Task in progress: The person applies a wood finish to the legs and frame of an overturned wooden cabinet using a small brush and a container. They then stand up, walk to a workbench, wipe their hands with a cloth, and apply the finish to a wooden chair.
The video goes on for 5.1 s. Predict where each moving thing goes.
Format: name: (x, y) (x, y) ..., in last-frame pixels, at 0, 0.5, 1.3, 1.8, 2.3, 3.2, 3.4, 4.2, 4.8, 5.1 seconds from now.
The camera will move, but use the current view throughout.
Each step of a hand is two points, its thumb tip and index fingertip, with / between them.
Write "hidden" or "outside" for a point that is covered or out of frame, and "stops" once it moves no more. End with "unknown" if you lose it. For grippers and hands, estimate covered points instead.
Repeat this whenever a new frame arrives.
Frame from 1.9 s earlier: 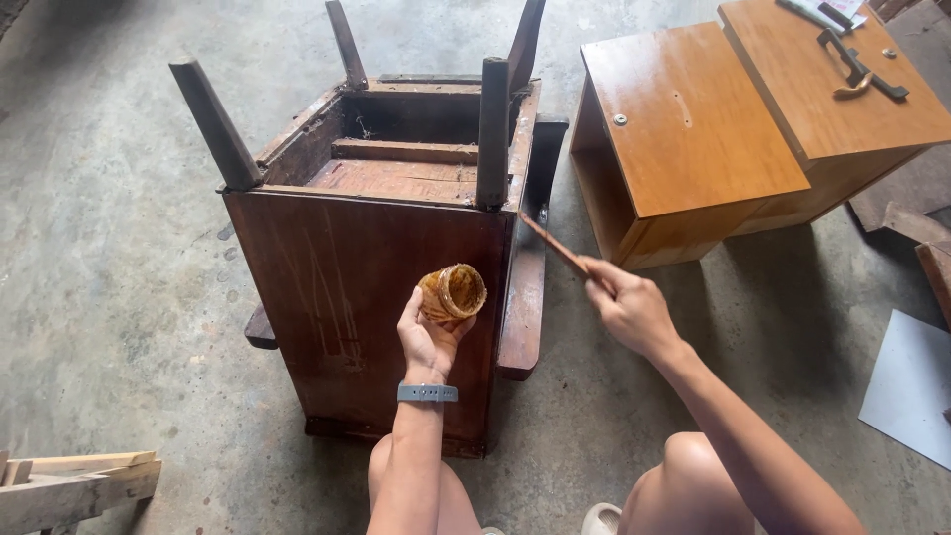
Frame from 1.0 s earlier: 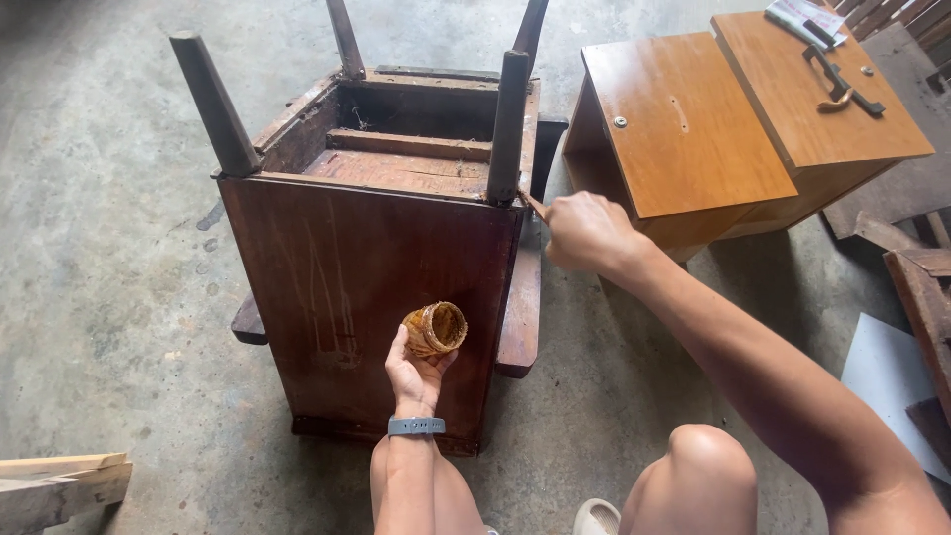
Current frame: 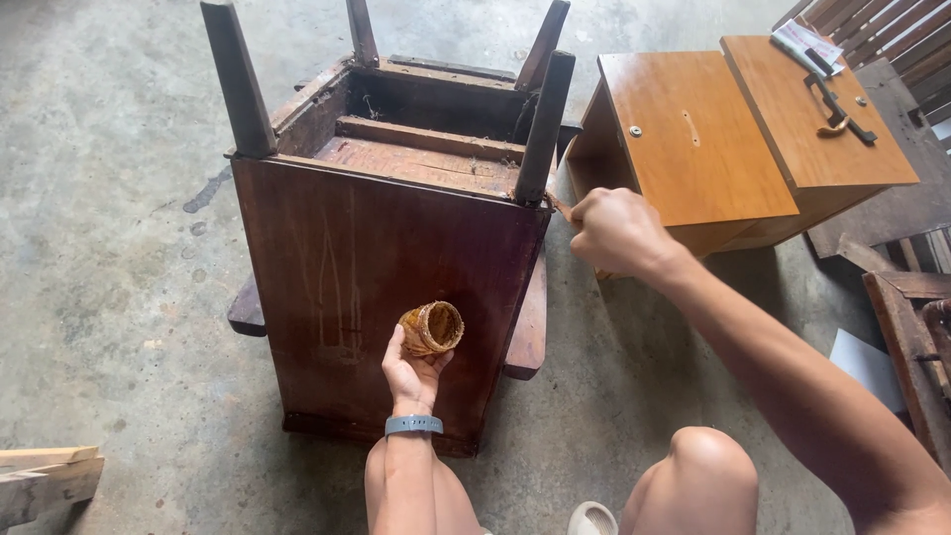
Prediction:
small jar of brown wood finish: (431, 328) (417, 333) (418, 328) (348, 296) hidden hidden hidden hidden hidden hidden
thin wooden applicator stick: (560, 207) (529, 184) (502, 202) (466, 283) hidden hidden hidden hidden hidden hidden
left hand: (393, 323)/(415, 325) (396, 321)/(419, 322) (385, 327)/(413, 325) (332, 360)/(378, 342) unknown
right hand: (592, 237)/(585, 245) (565, 218)/(559, 224) (511, 246)/(521, 240) (541, 354)/(503, 304) unknown

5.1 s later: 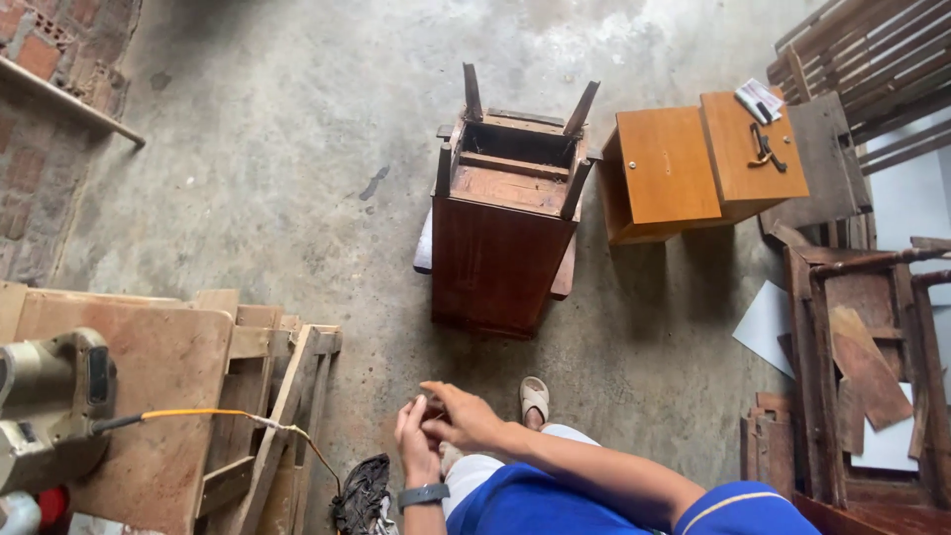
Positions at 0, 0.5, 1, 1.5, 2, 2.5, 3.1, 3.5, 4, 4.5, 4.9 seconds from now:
small brown sanding block: (432, 404) (535, 364) (586, 393) (522, 341) (524, 358) (512, 323) (490, 261) (437, 166) (338, 60) (364, 53) (357, 2)
left hand: (422, 403)/(421, 400) (393, 388)/(412, 393) (395, 340)/(399, 353) (406, 297)/(409, 311) (424, 296)/(423, 302) (428, 302)/(430, 304) (491, 253)/(492, 252) (434, 154)/(430, 152) (360, 52)/(346, 66) (358, 42)/(362, 50) outside
right hand: (427, 430)/(419, 392) (548, 359)/(529, 368) (595, 384)/(586, 385) (533, 325)/(530, 325) (525, 339)/(531, 342) (537, 323)/(531, 325) (510, 233)/(500, 230) (459, 131)/(446, 135) (431, 192)/(426, 198) (373, 192)/(371, 198) (283, 207)/(280, 210)

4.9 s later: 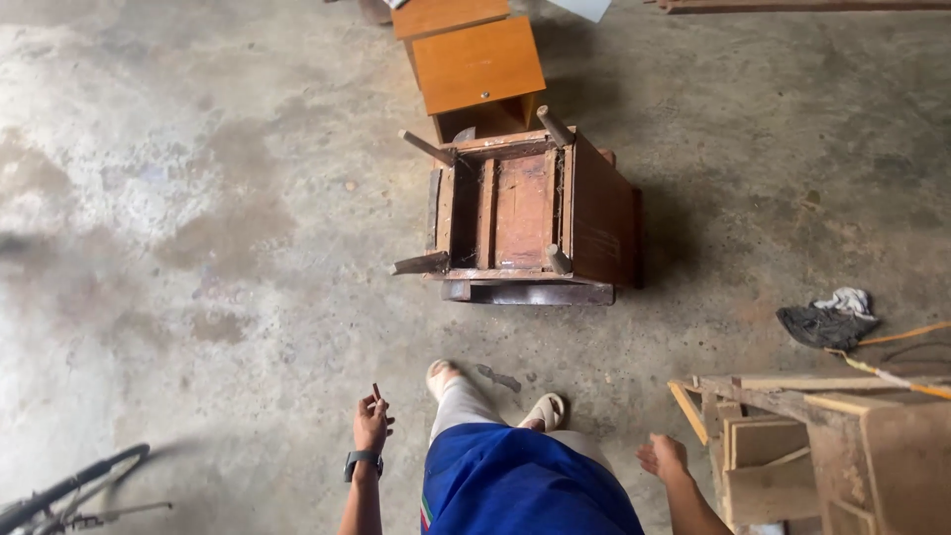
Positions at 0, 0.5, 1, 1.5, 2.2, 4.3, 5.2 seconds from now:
small brown sanding block: (376, 394) (299, 407) (335, 336) (327, 249) (395, 133) hidden hidden
left hand: (383, 397)/(380, 396) (303, 404)/(305, 415) (335, 341)/(335, 341) (327, 253)/(324, 249) (387, 139)/(394, 128) unknown
right hand: (651, 432)/(647, 439) (549, 441)/(548, 444) (536, 504)/(532, 510) (534, 392)/(532, 396) (397, 301)/(404, 309) unknown

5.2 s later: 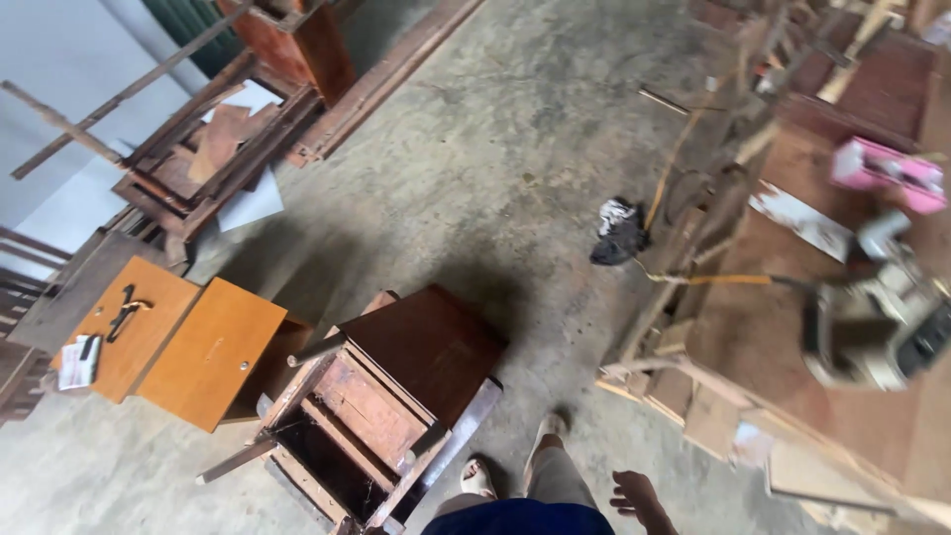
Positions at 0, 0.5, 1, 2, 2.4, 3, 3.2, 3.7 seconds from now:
small brown sanding block: hidden (492, 533) (529, 513) hidden hidden outside outside (780, 114)
right hand: (612, 469)/(611, 480) (594, 296)/(604, 299) (556, 281)/(561, 285) (605, 211)/(607, 213) (676, 24)/(670, 19) outside outside (780, 93)/(754, 110)

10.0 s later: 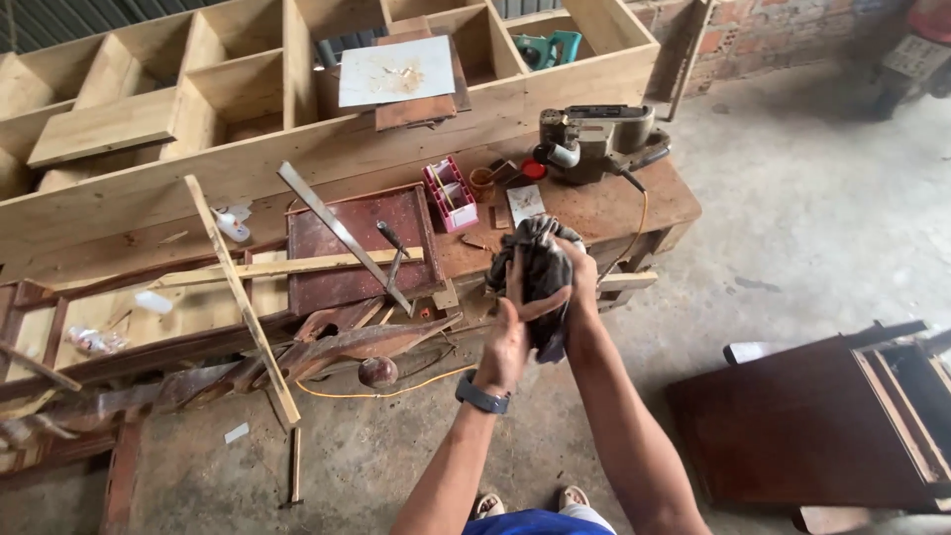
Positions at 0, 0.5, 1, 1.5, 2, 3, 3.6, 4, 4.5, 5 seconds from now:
black and white rag: (539, 275) (514, 323) (490, 335) (465, 311) (430, 306) (447, 343) (378, 420) (172, 497) (80, 521) outside
left hand: (516, 290)/(559, 262) (498, 290)/(499, 279) (457, 282)/(467, 305) (415, 275)/(429, 288) (426, 289)/(410, 263) (487, 369)/(515, 331) (354, 376)/(354, 386) (100, 514)/(118, 486) outside/(45, 518) outside
right hand: (551, 239)/(550, 247) (502, 269)/(505, 293) (474, 306)/(486, 317) (460, 262)/(453, 269) (402, 281)/(410, 279) (451, 321)/(455, 320) (339, 374)/(345, 371) (167, 476)/(180, 463) (95, 465)/(85, 468) (16, 506)/outside

